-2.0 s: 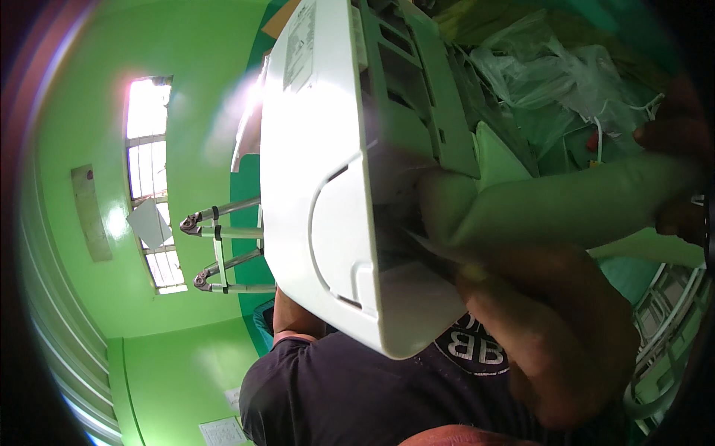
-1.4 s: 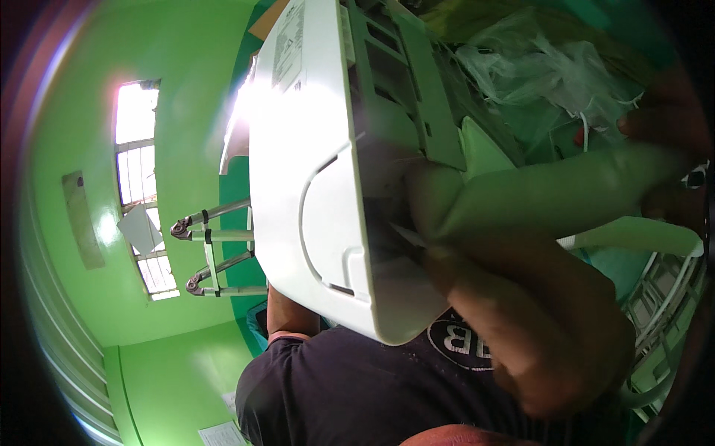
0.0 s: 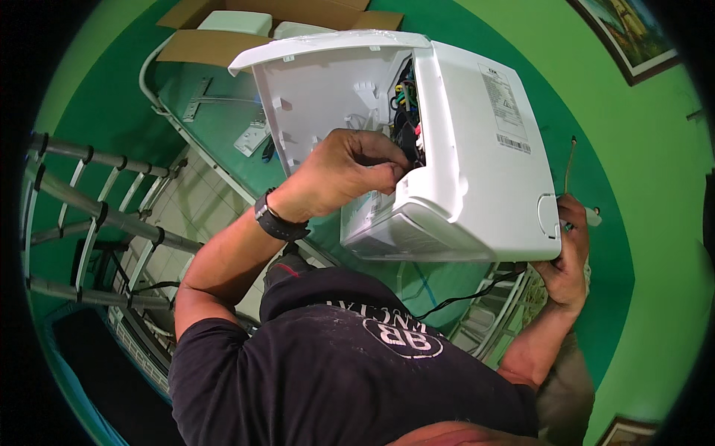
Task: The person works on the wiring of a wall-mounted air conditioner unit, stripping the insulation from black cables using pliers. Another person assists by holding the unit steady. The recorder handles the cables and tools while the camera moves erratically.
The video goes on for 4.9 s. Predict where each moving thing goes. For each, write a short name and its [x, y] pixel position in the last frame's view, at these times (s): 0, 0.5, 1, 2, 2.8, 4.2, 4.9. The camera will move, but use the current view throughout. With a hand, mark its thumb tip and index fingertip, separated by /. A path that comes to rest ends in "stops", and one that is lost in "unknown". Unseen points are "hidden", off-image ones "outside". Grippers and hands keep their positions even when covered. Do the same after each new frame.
black electrical cable: [464, 297] [394, 181] [366, 176] [320, 174] [363, 230] [376, 220] [320, 172]
left hand: [395, 173]/[405, 170] [367, 164]/[369, 163] [293, 168]/[294, 166] [255, 242]/[257, 235] [293, 269]/[296, 270] [282, 261]/[286, 246] [268, 241]/[277, 250]
right hand: [533, 251]/[544, 215] [519, 285]/[522, 277] [503, 294]/[501, 293] [425, 294]/[447, 306] [288, 283]/[289, 284] [297, 279]/[292, 279] [260, 257]/[279, 263]

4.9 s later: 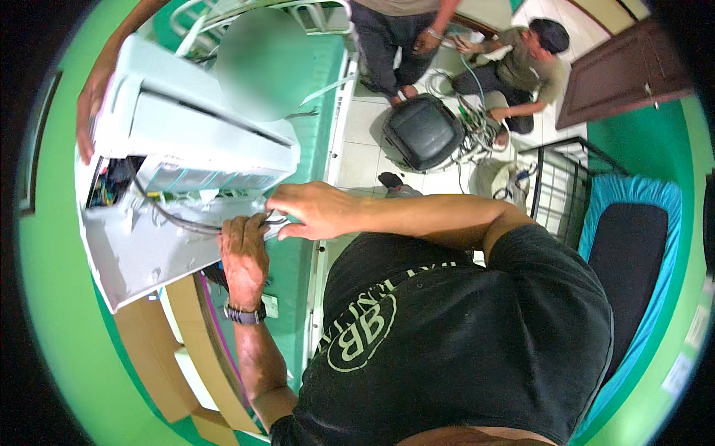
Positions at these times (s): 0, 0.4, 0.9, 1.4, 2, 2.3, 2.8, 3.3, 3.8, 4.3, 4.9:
black electrical cable: [179, 220] [210, 224] [275, 193] [196, 147] [220, 111] [180, 159] [226, 118] [263, 111] [263, 111] hidden hidden
open cardboard box: [179, 357] [179, 357] [179, 357] [179, 357] [179, 357] [179, 357] [179, 357] [181, 355] [170, 375] [167, 375] [219, 354]
white foam packing insert: [171, 318] [171, 318] [171, 318] [171, 318] [171, 318] [171, 318] [171, 318] [166, 320] [152, 330] [138, 340] [210, 305]
left hand: [263, 233]/[263, 220] [267, 236]/[260, 216] [269, 218]/[258, 213] [257, 157]/[252, 163] [234, 146]/[230, 150] [249, 158]/[243, 162] [270, 255]/[256, 227] [198, 376]/[196, 373] [159, 436]/[154, 433] [193, 417]/[193, 426] [274, 382]/[266, 375]
right hand: [280, 234]/[276, 213] [271, 221]/[269, 234] [268, 209]/[265, 198] [261, 137]/[257, 128] [230, 133]/[225, 126] [252, 135]/[248, 132] [269, 152]/[270, 146] [307, 174]/[316, 168] [301, 233]/[306, 227] [293, 245]/[294, 236] [220, 335]/[223, 331]

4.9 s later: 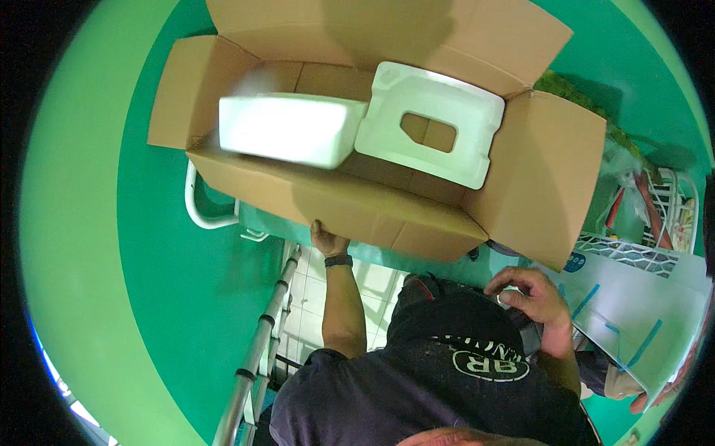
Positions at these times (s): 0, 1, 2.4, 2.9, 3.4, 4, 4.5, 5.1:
open cardboard box: [363, 145] [407, 114] [434, 115] [443, 117] [446, 114] [455, 107] [444, 102] [452, 126]
white foam packing insert: [430, 125] [376, 102] [455, 114] stops
clear plastic bag: [620, 184] [620, 184] [601, 200] [601, 200] [603, 191] [610, 197] [621, 198] outside
left hand: [311, 225]/[318, 208] [297, 211]/[302, 201] [317, 194]/[328, 182] [323, 187]/[332, 175] [326, 187]/[334, 175] [322, 190]/[331, 177] [298, 213]/[306, 197] [327, 190]/[347, 180]
right hand: [498, 297]/[491, 286] [349, 163]/[346, 147] [590, 186]/[598, 183] [588, 183]/[595, 185] [594, 172]/[595, 176] [599, 182]/[599, 187] [615, 185]/[619, 185] [609, 202]/[614, 197]

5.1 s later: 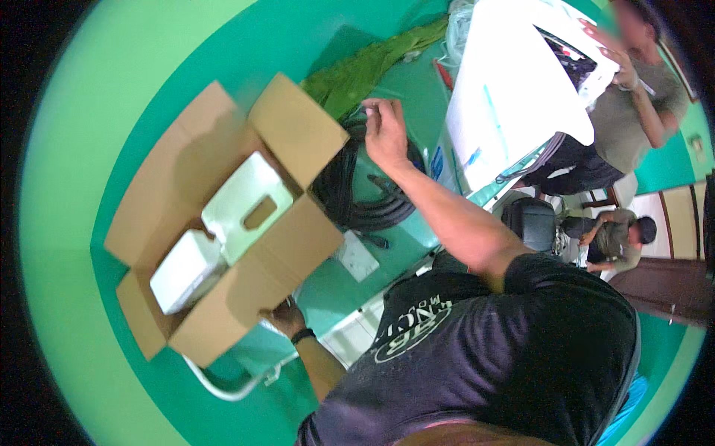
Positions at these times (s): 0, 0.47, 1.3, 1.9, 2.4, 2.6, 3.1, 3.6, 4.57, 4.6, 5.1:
black electrical cable: [536, 162] [536, 162] [536, 162] [538, 127] [625, 200] [609, 211] [605, 211] [598, 177] [600, 162] [600, 163] [594, 159]
open cardboard box: [223, 229] [243, 245] stops
blue-handled scissors: [385, 187] [385, 187] [518, 245] [525, 223] [552, 149] [509, 109] [503, 115] [528, 112] [520, 170] [521, 170] [517, 179]
left hand: [258, 310]/[264, 293] [378, 272]/[376, 271] [456, 244]/[453, 239] [474, 170]/[501, 162] [550, 212]/[548, 195] [559, 186]/[555, 175] [553, 187]/[550, 183] [568, 190]/[567, 183] [551, 179]/[544, 178] [551, 180]/[544, 179] [553, 183]/[550, 182]
right hand: [372, 112]/[369, 104] [442, 254]/[432, 250] [525, 231]/[511, 233] [546, 228]/[531, 218] [605, 207]/[592, 186] [597, 189]/[600, 160] [575, 177]/[572, 168] [577, 176]/[574, 169] [574, 190]/[554, 175] [579, 192]/[556, 176] [567, 225]/[560, 185]

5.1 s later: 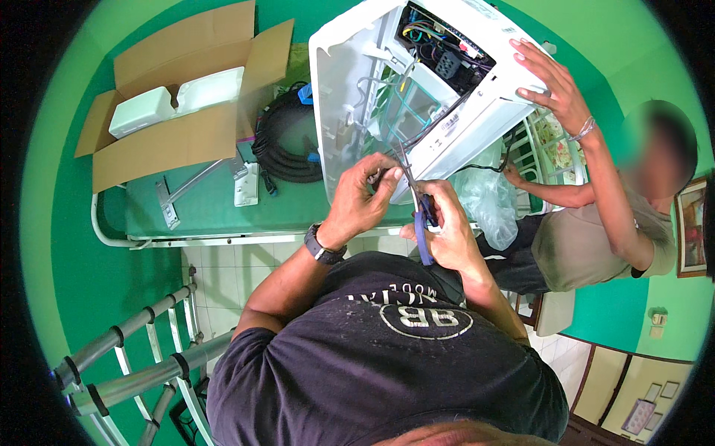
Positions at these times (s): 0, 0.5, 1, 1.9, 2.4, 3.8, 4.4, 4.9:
right hand: [399, 233]/[415, 188] [397, 231]/[415, 175] [402, 233]/[417, 180] [399, 235]/[416, 194] [404, 229]/[415, 183] [408, 220]/[417, 176] [400, 220]/[412, 179] [401, 216]/[412, 179]

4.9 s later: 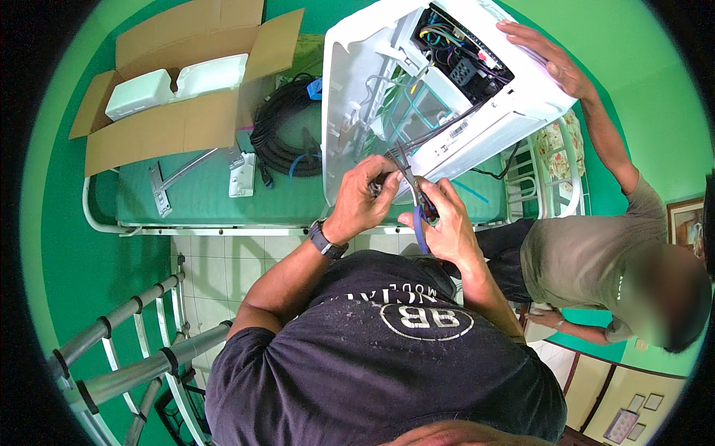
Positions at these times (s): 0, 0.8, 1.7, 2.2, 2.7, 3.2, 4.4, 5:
black electrical cable: [430, 135] [416, 127] [429, 136] [439, 141] [427, 130] stops
blue-handled scissors: [417, 198] [425, 213] [419, 197] [417, 188] [415, 197] [419, 200] [418, 203] [430, 201]
left hand: [399, 177]/[395, 178] [396, 185]/[399, 180] [402, 174]/[396, 176] [396, 166]/[391, 173] [399, 174]/[391, 172] [401, 181]/[395, 178] [412, 191]/[394, 181] [396, 165]/[377, 160]
right hand: [402, 220]/[415, 183] [405, 226]/[416, 202] [405, 214]/[418, 179] [405, 207]/[417, 175] [398, 220]/[412, 181] [403, 221]/[417, 189] [408, 205]/[414, 183] [410, 212]/[423, 185]

